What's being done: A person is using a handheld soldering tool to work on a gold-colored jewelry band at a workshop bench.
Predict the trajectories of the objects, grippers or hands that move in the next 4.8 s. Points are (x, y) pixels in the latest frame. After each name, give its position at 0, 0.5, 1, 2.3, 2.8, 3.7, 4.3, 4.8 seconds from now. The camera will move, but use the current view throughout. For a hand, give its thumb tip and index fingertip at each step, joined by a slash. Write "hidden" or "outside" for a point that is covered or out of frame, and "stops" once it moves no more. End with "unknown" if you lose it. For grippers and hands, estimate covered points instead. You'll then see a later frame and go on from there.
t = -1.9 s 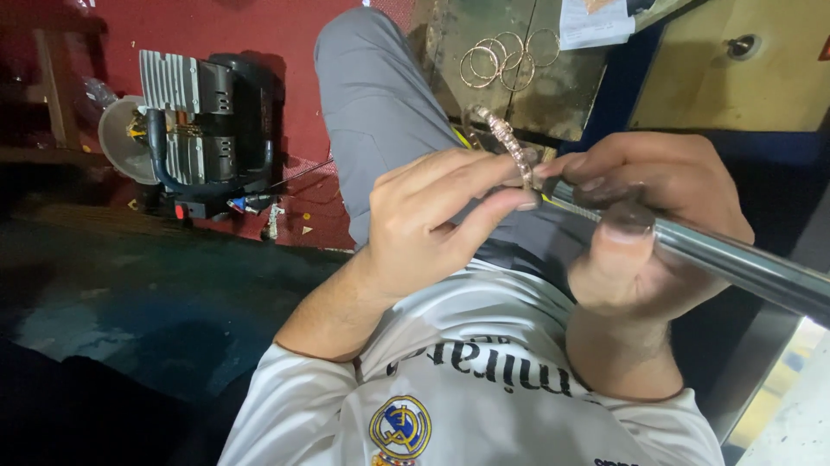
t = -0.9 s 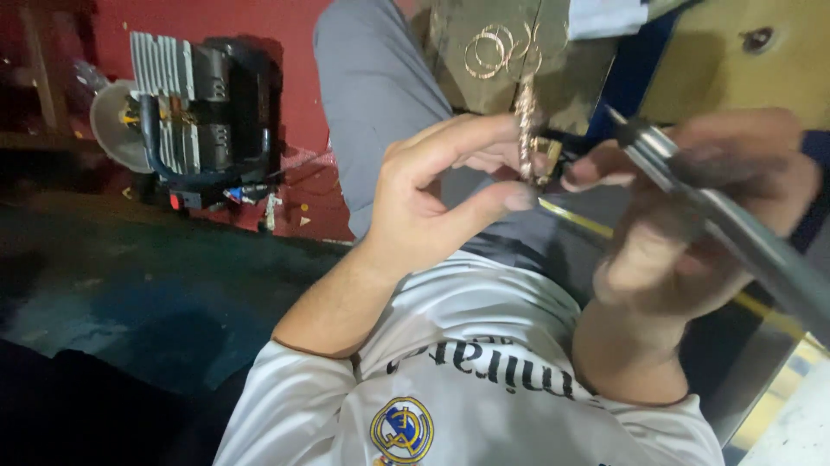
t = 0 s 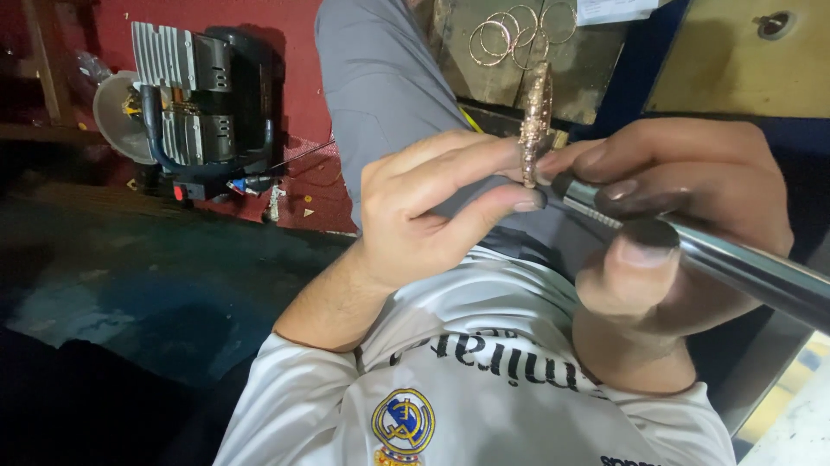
silver pen-shaped handheld tool: (707, 252) (683, 237) (688, 234) (691, 231) (690, 228) (694, 231) (706, 233) (709, 239)
gold patterned bangle: (534, 123) (523, 128) (493, 134) (483, 137) (482, 139) (505, 121) (504, 118) (517, 120)
left hand: (532, 190)/(521, 160) (532, 190)/(520, 158) (540, 186)/(511, 156) (539, 174)/(511, 153) (538, 174)/(514, 153) (534, 178)/(518, 155) stops
right hand: (638, 236)/(621, 197) (638, 226)/(625, 191) (635, 210)/(614, 184) (622, 198)/(603, 181) (627, 199)/(609, 178) (637, 198)/(608, 184) (628, 197)/(602, 181) (637, 201)/(611, 178)

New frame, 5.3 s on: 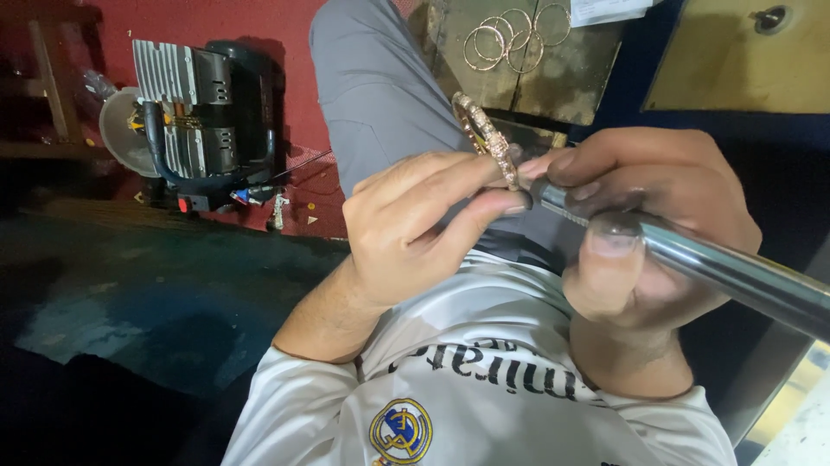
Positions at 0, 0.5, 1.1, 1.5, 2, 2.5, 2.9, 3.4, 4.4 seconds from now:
silver pen-shaped handheld tool: (687, 255) (694, 257) (688, 254) (686, 250) (664, 245) (665, 241) (664, 241) (665, 240) (717, 269)
gold patterned bangle: (486, 140) (478, 140) (478, 139) (490, 140) (504, 144) (480, 148) (471, 152) (480, 147) (542, 154)
left hand: (519, 195)/(500, 173) (521, 187)/(502, 168) (518, 191)/(502, 171) (518, 194)/(502, 175) (522, 199)/(511, 175) (529, 196)/(507, 176) (527, 191)/(503, 170) (523, 195)/(504, 176) (528, 233)/(514, 165)
right hand: (622, 215)/(588, 197) (623, 216)/(586, 196) (606, 211)/(583, 197) (604, 212)/(590, 198) (609, 223)/(602, 198) (613, 221)/(600, 198) (606, 212)/(588, 192) (611, 212)/(595, 192) (674, 256)/(636, 220)

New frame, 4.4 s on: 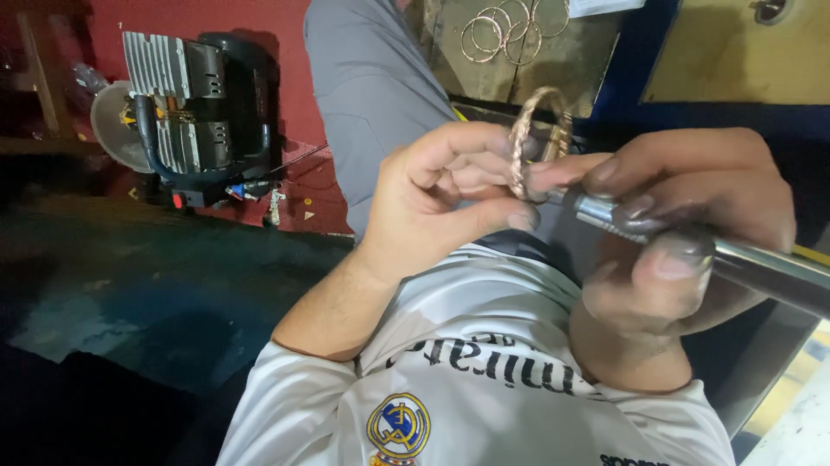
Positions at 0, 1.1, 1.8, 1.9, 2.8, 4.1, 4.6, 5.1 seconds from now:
silver pen-shaped handheld tool: (720, 256) (720, 257) (722, 256) (714, 255) (694, 248) (700, 250) (672, 230) (682, 234)
gold patterned bangle: (539, 142) (518, 138) (536, 132) (518, 141) (515, 141) (484, 156) stops
left hand: (525, 224)/(511, 153) (531, 207)/(512, 157) (535, 205)/(523, 148) (535, 211)/(523, 135) (533, 201)/(523, 164) (539, 198)/(508, 172) (536, 192)/(509, 170) (534, 189)/(511, 169)
right hand: (676, 242)/(635, 208) (673, 233)/(628, 207) (667, 223)/(630, 202) (660, 224)/(626, 201) (644, 227)/(616, 206) (623, 220)/(608, 194) (623, 216)/(608, 185) (632, 207)/(611, 188)

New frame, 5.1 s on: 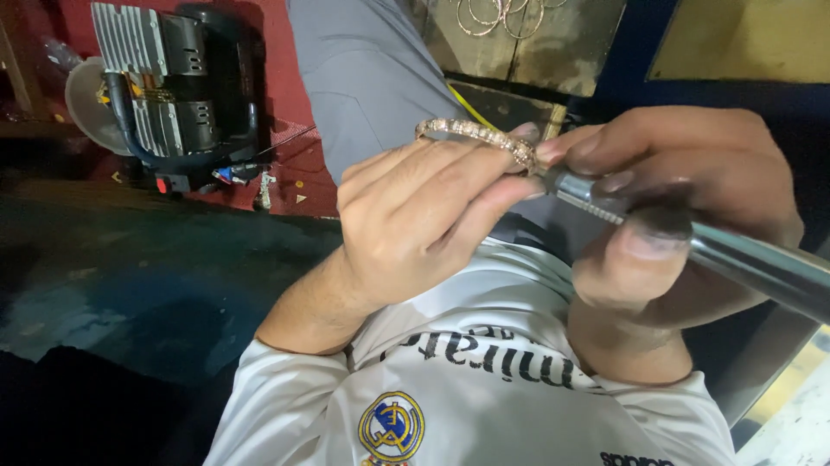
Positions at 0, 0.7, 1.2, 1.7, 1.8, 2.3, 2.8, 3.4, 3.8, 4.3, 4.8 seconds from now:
silver pen-shaped handheld tool: (707, 245) (706, 245) (709, 248) (708, 245) (707, 252) (704, 248) (697, 248) (689, 235) (679, 225) (673, 221) (668, 222)
gold patterned bangle: (476, 144) (482, 133) (488, 124) (503, 122) (502, 122) (505, 125) (493, 127) (485, 123) (467, 131) (470, 123) (489, 114)
left hand: (535, 184)/(510, 161) (531, 187)/(512, 159) (531, 188)/(513, 151) (527, 187)/(518, 148) (525, 189)/(515, 150) (527, 194)/(511, 152) (529, 195)/(503, 152) (523, 186)/(508, 147) (518, 180)/(498, 153) (515, 179)/(497, 145) (509, 178)/(496, 143)
right hand: (654, 216)/(623, 185) (650, 212)/(617, 184) (647, 216)/(611, 188) (647, 219)/(612, 190) (646, 220)/(613, 185) (646, 217)/(611, 191) (645, 212)/(617, 186) (635, 200)/(608, 181) (625, 184)/(602, 174) (618, 183)/(597, 175) (614, 185)/(591, 177)

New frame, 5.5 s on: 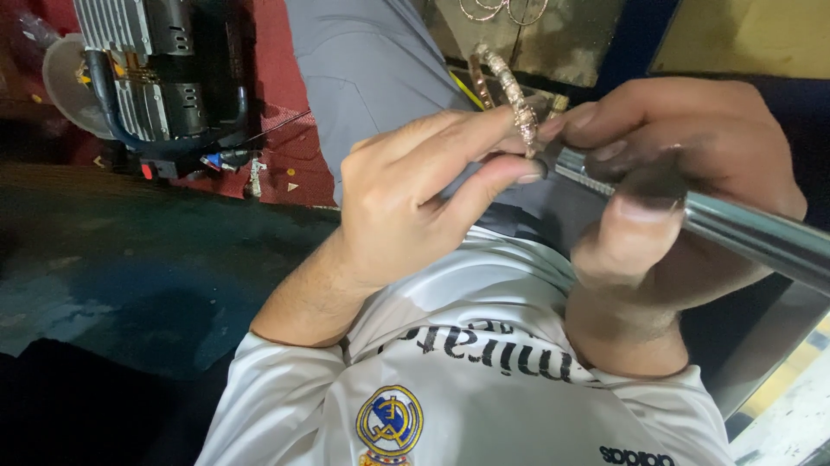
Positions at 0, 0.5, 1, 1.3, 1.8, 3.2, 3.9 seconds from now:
silver pen-shaped handheld tool: (703, 217) (704, 212) (692, 202) (696, 207) (766, 127) (717, 63) (730, 65)
gold patterned bangle: (503, 98) (486, 100) (490, 91) (501, 94) (509, 48) hidden hidden
gold patterned bangle: (481, 5) (481, 5) (481, 5) (481, 5) (481, 5) (481, 5) outside
left hand: (533, 166)/(516, 126) (529, 157)/(514, 126) (523, 156)/(509, 122) (526, 160)/(509, 119) (512, 137)/(506, 79) unknown
right hand: (653, 165)/(612, 172) (658, 166)/(618, 155) (642, 162)/(602, 156) (645, 168)/(613, 159) outside/(747, 118) (681, 28)/(697, 21) (712, 26)/(707, 21)

